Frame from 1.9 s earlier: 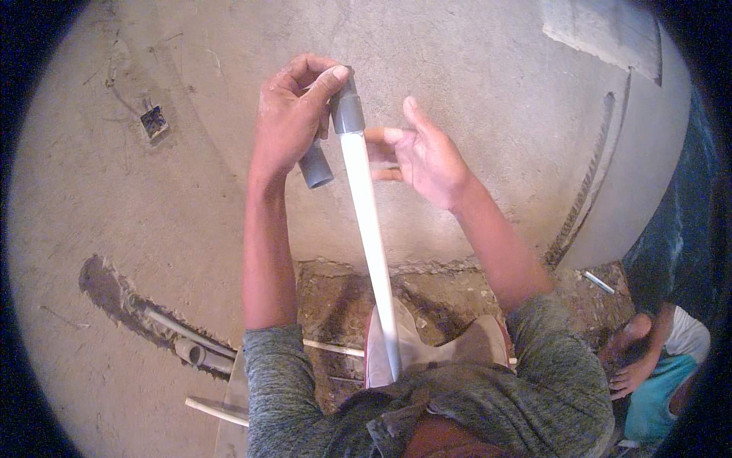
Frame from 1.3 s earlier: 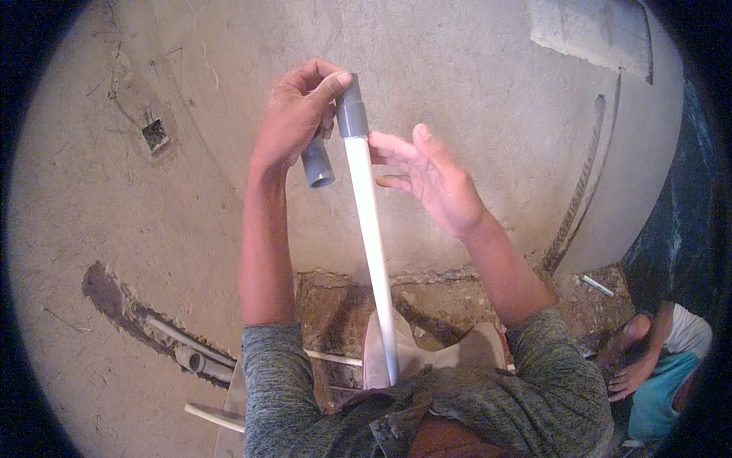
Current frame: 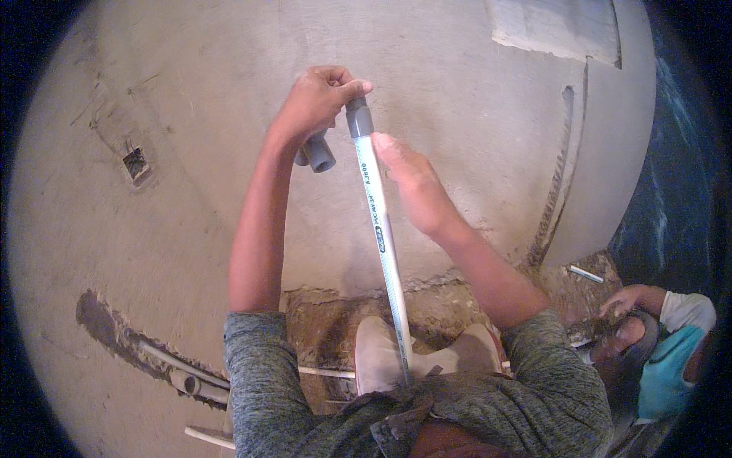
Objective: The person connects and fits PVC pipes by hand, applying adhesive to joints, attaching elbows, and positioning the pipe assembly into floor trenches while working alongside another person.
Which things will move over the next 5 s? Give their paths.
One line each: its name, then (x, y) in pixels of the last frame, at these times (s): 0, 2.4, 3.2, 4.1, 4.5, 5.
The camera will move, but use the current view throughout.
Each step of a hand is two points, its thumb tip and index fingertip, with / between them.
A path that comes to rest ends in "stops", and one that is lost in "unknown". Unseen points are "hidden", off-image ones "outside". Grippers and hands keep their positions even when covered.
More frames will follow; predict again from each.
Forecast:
white PVC pipe with gray end fittings: (382, 235) hidden (552, 206) (560, 202) (558, 203) (553, 206)
gray PVC pipe fitting: (316, 150) hidden (524, 122) (544, 130) (495, 185) (423, 286)
right hand: (379, 143)/(371, 153) outside (566, 433)/(562, 442) (547, 234)/(565, 226) (546, 227)/(560, 219) (542, 226)/(555, 220)

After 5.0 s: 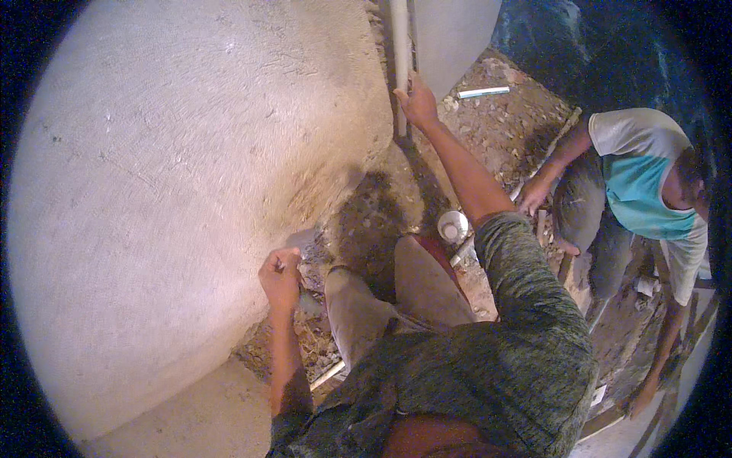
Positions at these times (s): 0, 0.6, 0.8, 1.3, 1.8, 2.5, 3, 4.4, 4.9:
white PVC pipe with gray end fittings: (401, 63) (390, 62) (384, 50) (380, 48) (383, 72) stops
gray PVC pipe fitting: (309, 305) (322, 304) (327, 302) (324, 304) (342, 315) (373, 321) (409, 321) hidden hidden
left hand: (295, 250)/(296, 256) (312, 252)/(313, 262) (317, 252)/(317, 260) (313, 255)/(314, 264) (330, 272)/(339, 282) (362, 282)/(377, 293) (396, 250)/(417, 263) (532, 370)/(509, 376) (516, 365)/(488, 376)
right hand: (396, 91)/(410, 73) (394, 97)/(406, 83) (393, 96)/(403, 84) (395, 98)/(406, 85) (455, 203)/(463, 196) (474, 283)/(477, 274) (411, 333)/(412, 303) unknown

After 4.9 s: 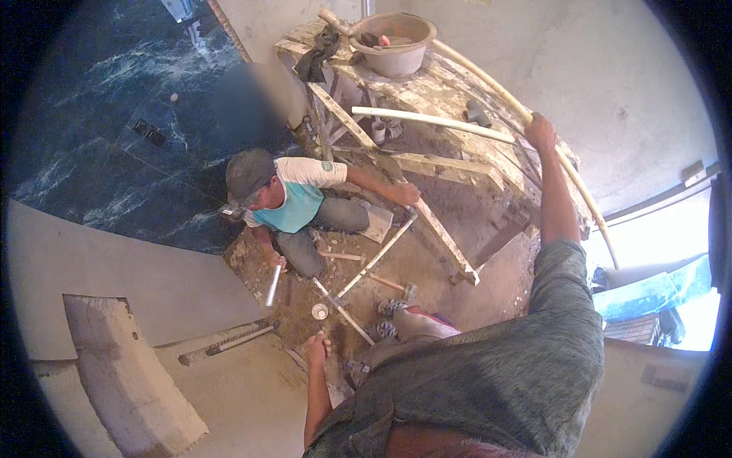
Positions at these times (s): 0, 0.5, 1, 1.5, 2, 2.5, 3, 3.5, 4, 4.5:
long yellowed PVC pipe: (530, 119) (573, 154) (509, 152) (429, 191) (360, 236) (299, 300) (290, 333) (298, 340) (323, 315) (329, 278)
left hand: (320, 331)/(325, 338) (342, 309)/(345, 315) (447, 271)/(433, 247) (385, 292)/(373, 282) (343, 326)/(330, 320) (295, 379)/(283, 373) (286, 404)/(276, 399) (283, 397)/(277, 391) (302, 351)/(296, 346) (289, 317)/(282, 318)
right hand: (526, 122)/(533, 118) (567, 160)/(565, 167) (523, 161)/(492, 142) (452, 193)/(419, 174) (377, 220)/(353, 210) (299, 295)/(291, 284) (291, 327)/(289, 325) (318, 303)/(316, 296) (342, 294)/(336, 288) (343, 272)/(341, 265)

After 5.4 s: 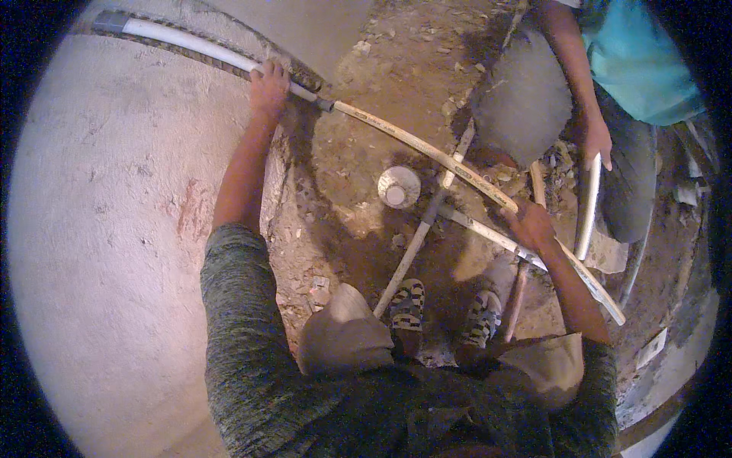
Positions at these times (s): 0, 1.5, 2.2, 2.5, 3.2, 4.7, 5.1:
white PVC pipe with gray end fittings: (212, 49) (209, 47) (214, 64) (222, 63) (230, 61) (233, 62) (187, 146)
long yellowed PVC pipe: (486, 188) (476, 184) (474, 179) (478, 182) (480, 178) (467, 177) (478, 224)
left hand: (281, 81)/(280, 72) (285, 81)/(285, 72) (323, 113)/(314, 118) (325, 102)/(320, 114) (328, 99)/(322, 110) (362, 118)/(359, 124) (346, 115)/(342, 121)
right hand: (504, 212)/(514, 205) (500, 212)/(509, 203) (503, 206)/(510, 199) (508, 208)/(515, 203) (514, 210)/(519, 202) (475, 195)/(471, 175) (410, 178)/(396, 154)

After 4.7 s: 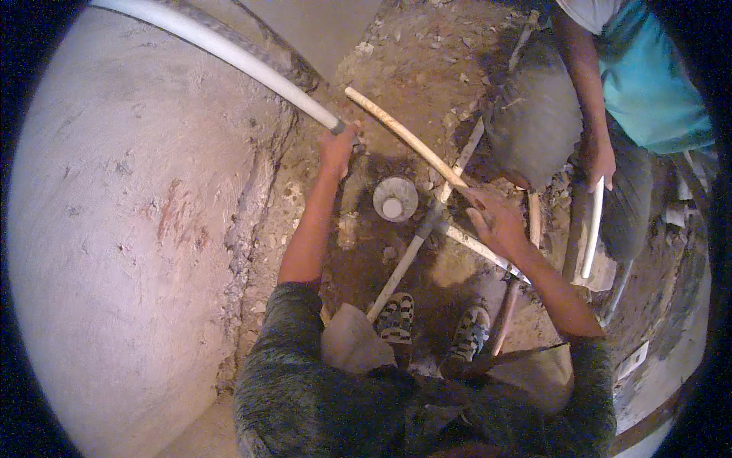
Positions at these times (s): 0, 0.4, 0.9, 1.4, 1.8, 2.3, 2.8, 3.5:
white PVC pipe with gray end fittings: (229, 52) (175, 138) (301, 319) (177, 233) (219, 44) (202, 43) stops
long yellowed PVC pipe: (469, 195) (477, 243) (477, 243) (477, 214) (484, 237) (486, 261) (493, 255) (492, 254)
left hand: (359, 123)/(355, 130) (345, 119)/(340, 126) (335, 126)/(327, 133) (311, 124)/(309, 134) (314, 113)/(311, 125) (320, 97)/(315, 107) (326, 93)/(321, 104) (325, 91)/(321, 100)
right hand: (475, 212)/(471, 191) (409, 192)/(396, 166) (368, 195)/(348, 165) (470, 217)/(473, 191) (486, 251)/(488, 230) (494, 279)/(495, 262) (499, 279)/(501, 261) (500, 278)/(504, 262)

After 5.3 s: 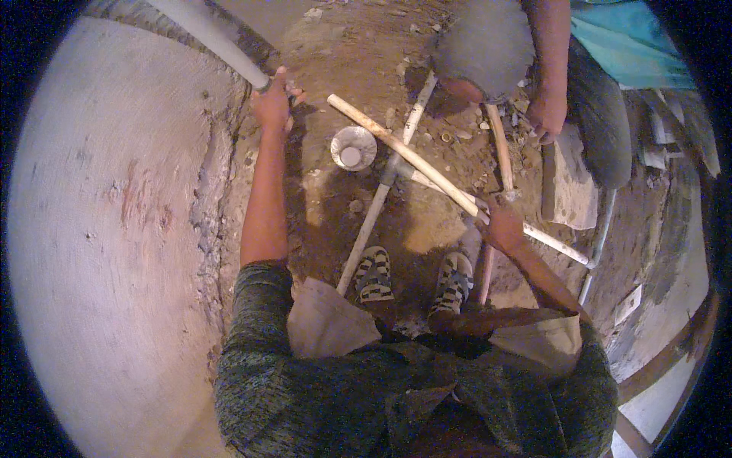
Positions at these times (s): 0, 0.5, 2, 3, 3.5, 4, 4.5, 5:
white PVC pipe with gray end fittings: (206, 34) (151, 69) (228, 17) (247, 20) (263, 19) (283, 19) (300, 21) (336, 22)
long yellowed PVC pipe: (478, 213) (449, 187) stops
white glue can cap with applicator: (350, 157) (351, 157) (347, 105) (352, 113) (360, 107) (357, 109) (399, 107) (416, 147)
left hand: (285, 69)/(279, 80) (281, 71)/(280, 86) (295, 65)/(283, 78) (305, 69)/(290, 83) (309, 74)/(294, 84) (320, 78)/(304, 88) (317, 82)/(307, 89) (333, 89)/(323, 100)
right hand: (480, 220)/(486, 192) (364, 163)/(359, 143) (350, 120)/(355, 83) (348, 124)/(365, 106) (352, 116)/(374, 101) (350, 119)/(371, 110) (397, 112)/(406, 117) (416, 146)/(417, 152)

